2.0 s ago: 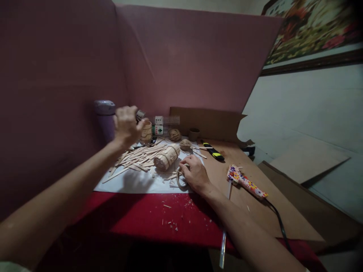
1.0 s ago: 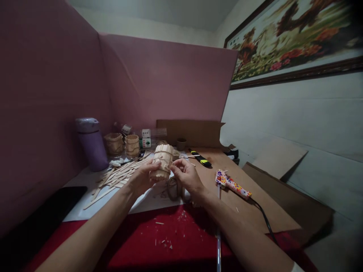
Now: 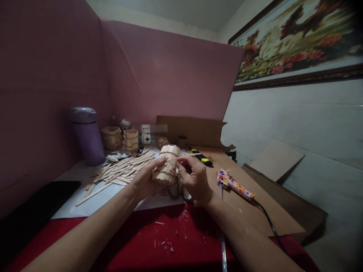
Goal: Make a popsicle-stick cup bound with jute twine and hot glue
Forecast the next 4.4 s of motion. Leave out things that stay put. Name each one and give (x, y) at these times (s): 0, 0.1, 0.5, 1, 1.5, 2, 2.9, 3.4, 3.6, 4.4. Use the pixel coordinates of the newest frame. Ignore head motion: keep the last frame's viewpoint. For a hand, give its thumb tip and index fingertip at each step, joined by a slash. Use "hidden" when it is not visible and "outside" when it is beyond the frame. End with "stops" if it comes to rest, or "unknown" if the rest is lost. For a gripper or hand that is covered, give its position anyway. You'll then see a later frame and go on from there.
popsicle-stick cup bound with twine: (167, 165) (167, 165) (166, 164) (166, 165) (165, 164) (168, 167) (161, 160) (158, 159) (155, 158) (158, 159)
left hand: (168, 158)/(173, 161) (167, 158)/(172, 161) (167, 157)/(172, 162) (167, 159)/(172, 162) (165, 158)/(171, 160) (172, 162)/(173, 162) (166, 155)/(162, 155) (163, 152)/(164, 156) (161, 152)/(157, 153) (158, 154)/(163, 156)
right hand: (177, 163)/(175, 162) (178, 164)/(175, 163) (178, 167)/(172, 166) (179, 163)/(177, 163) (183, 161)/(178, 163) (181, 164)/(176, 165) (175, 164)/(172, 165) (174, 158)/(174, 156) (177, 154)/(177, 153) (170, 158)/(168, 160)

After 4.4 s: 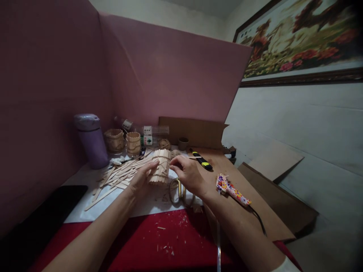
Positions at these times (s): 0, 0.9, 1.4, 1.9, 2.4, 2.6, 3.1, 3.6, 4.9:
left hand: (161, 162)/(165, 162) (166, 165)/(161, 162) (159, 164)/(159, 160) (164, 168)/(164, 168) (164, 169)/(168, 170) (164, 167)/(166, 170) (165, 167)/(168, 168) (163, 167)/(167, 168) (166, 168)/(166, 174)
right hand: (172, 165)/(171, 168) (175, 167)/(172, 169) (173, 169)/(171, 172) (170, 165)/(168, 167) (167, 166)/(166, 168) (167, 167)/(166, 169) (167, 168)/(166, 170) (168, 167)/(165, 170) (169, 168)/(169, 176)

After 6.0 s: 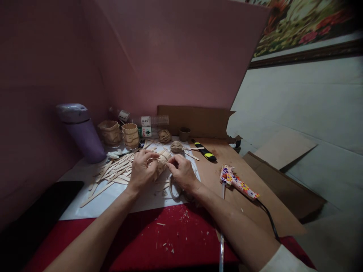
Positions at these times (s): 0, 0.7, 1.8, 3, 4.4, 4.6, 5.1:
left hand: (155, 159)/(159, 158) (156, 161)/(162, 159) (161, 161)/(165, 160) (165, 164)/(165, 165) (163, 167)/(166, 163) stops

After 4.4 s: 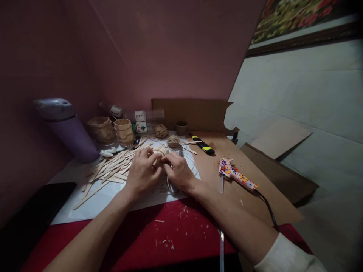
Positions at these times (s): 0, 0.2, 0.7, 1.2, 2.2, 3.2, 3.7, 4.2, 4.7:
left hand: (160, 163)/(162, 159) (159, 164)/(162, 159) (158, 165)/(162, 159) (159, 164)/(162, 156) (157, 161)/(162, 158) (158, 162)/(161, 157) (158, 158)/(161, 154) (150, 152)/(149, 145) (156, 154)/(150, 145)

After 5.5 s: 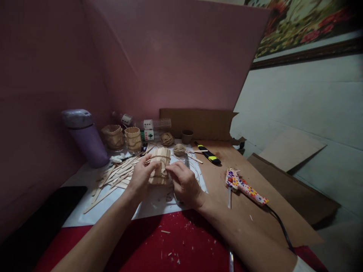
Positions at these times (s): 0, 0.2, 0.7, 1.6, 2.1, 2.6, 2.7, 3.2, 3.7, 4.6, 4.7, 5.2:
popsicle-stick cup bound with twine: (159, 166) (159, 168) (160, 169) (160, 169) (160, 168) (161, 169) (161, 169) (163, 169) (163, 170) stops
left hand: (162, 161)/(156, 154) (162, 160)/(157, 157) (165, 159)/(160, 158) (164, 162)/(160, 157) (164, 162)/(159, 158) (163, 164)/(162, 157) (163, 165)/(163, 156) (166, 165)/(164, 157) (168, 164)/(166, 157) (169, 164)/(165, 158) (169, 164)/(165, 158) (168, 166)/(168, 160)
right hand: (171, 172)/(163, 171) (171, 171)/(163, 170) (172, 172)/(162, 164) (172, 173)/(162, 165) (171, 173)/(162, 165) (172, 172)/(163, 163) (173, 172)/(163, 163) (174, 172)/(164, 164) (175, 172)/(165, 166) (176, 172)/(166, 165) (177, 171)/(168, 165) (179, 170)/(172, 166)

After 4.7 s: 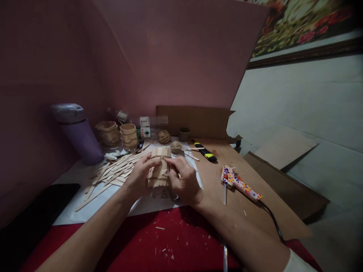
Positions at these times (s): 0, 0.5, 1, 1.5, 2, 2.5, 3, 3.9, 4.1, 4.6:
right hand: (173, 167)/(163, 161) (175, 167)/(167, 163) (173, 171)/(163, 168) (171, 171)/(162, 168) (171, 172)/(164, 172) (171, 172)/(164, 173) (169, 170)/(165, 172) (168, 170)/(164, 171) (168, 170)/(164, 171) (170, 169)/(167, 170)

